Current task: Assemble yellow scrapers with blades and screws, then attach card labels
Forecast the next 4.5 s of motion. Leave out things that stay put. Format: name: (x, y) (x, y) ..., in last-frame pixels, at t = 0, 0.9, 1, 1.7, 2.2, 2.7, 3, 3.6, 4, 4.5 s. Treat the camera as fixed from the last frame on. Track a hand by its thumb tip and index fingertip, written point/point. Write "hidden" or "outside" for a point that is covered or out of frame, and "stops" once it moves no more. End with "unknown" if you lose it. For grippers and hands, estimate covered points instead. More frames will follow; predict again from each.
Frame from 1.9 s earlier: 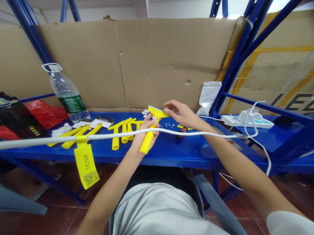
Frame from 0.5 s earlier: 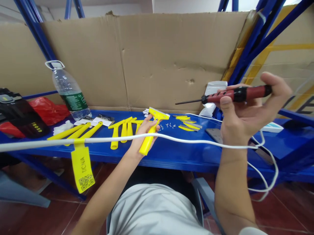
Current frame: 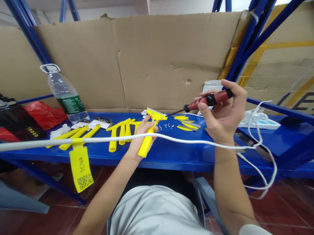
red and black screwdriver: (204, 102) (199, 104) (197, 105) (199, 107) (202, 106) (202, 106) (200, 105) (201, 104) (206, 107) (201, 105)
right hand: (199, 104)/(222, 79) (196, 105)/(213, 82) (195, 108)/(213, 81) (192, 107)/(207, 88) (190, 111)/(210, 92) (189, 110)/(210, 92) (188, 112)/(207, 93) (191, 110)/(211, 92) (188, 110)/(217, 98) (189, 111)/(210, 92)

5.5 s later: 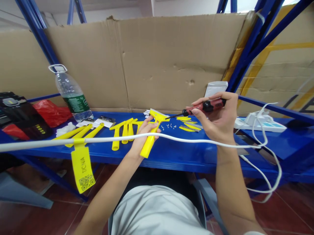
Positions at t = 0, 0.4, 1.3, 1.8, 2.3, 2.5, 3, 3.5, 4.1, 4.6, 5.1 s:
yellow scraper with blade: (153, 132) (153, 132) (153, 132) (153, 133) (156, 135) (156, 136) (160, 146) stops
red and black screwdriver: (200, 108) (201, 107) (202, 107) (203, 106) (209, 108) (210, 108) (204, 110) (202, 110) stops
left hand: (158, 124)/(153, 114) (158, 123)/(153, 114) (159, 124)/(154, 115) (160, 125)/(155, 115) (166, 126)/(157, 118) (167, 127)/(159, 120) (167, 135)/(164, 129) stops
right hand: (190, 112)/(210, 100) (191, 114)/(212, 96) (193, 112)/(212, 97) (193, 110)/(213, 94) (190, 111)/(221, 100) (193, 111)/(223, 97) (194, 112)/(209, 93) (191, 116)/(203, 90) (191, 115)/(206, 88) (190, 114)/(205, 87) (194, 115)/(209, 84)

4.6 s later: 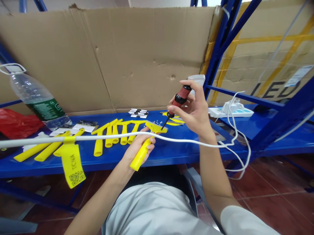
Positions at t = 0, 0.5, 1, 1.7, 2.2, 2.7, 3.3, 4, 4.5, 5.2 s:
right hand: (169, 110)/(180, 81) (172, 110)/(183, 79) (169, 112)/(182, 77) (177, 107)/(181, 77) (177, 106)/(181, 77) (179, 104)/(184, 75) (178, 106)/(182, 76) (175, 109)/(177, 78) (168, 114)/(180, 79) (170, 113)/(180, 79)

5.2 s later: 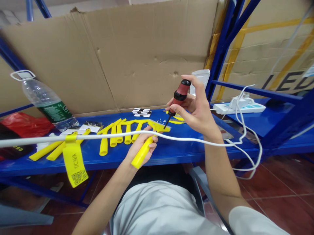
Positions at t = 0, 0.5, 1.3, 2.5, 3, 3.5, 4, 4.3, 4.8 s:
red and black screwdriver: (177, 101) (178, 101) (178, 102) (211, 85) (198, 89) (184, 97) (183, 99) (182, 100) (180, 101)
right hand: (172, 111)/(181, 76) (169, 114)/(183, 77) (165, 117)/(182, 77) (199, 85)/(242, 58) (183, 99)/(221, 63) (171, 111)/(199, 73) (167, 116)/(195, 77) (173, 114)/(192, 74) (175, 111)/(190, 75)

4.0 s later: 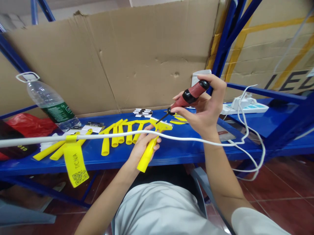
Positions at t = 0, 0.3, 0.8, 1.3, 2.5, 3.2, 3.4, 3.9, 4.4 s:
right hand: (169, 116)/(196, 78) (174, 114)/(192, 75) (176, 112)/(191, 76) (173, 114)/(190, 77) (177, 110)/(192, 77) (176, 107)/(188, 83) (175, 112)/(189, 80) (174, 111)/(187, 80) (175, 111)/(188, 77)

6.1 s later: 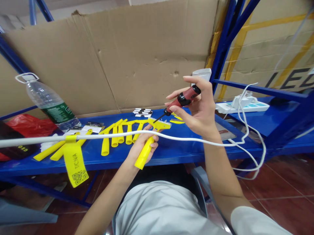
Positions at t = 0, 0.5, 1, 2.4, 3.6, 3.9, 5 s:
right hand: (171, 112)/(183, 80) (168, 112)/(182, 83) (170, 109)/(184, 85) (171, 112)/(184, 79) (168, 113)/(183, 71) (166, 114)/(184, 76) (168, 113)/(181, 76)

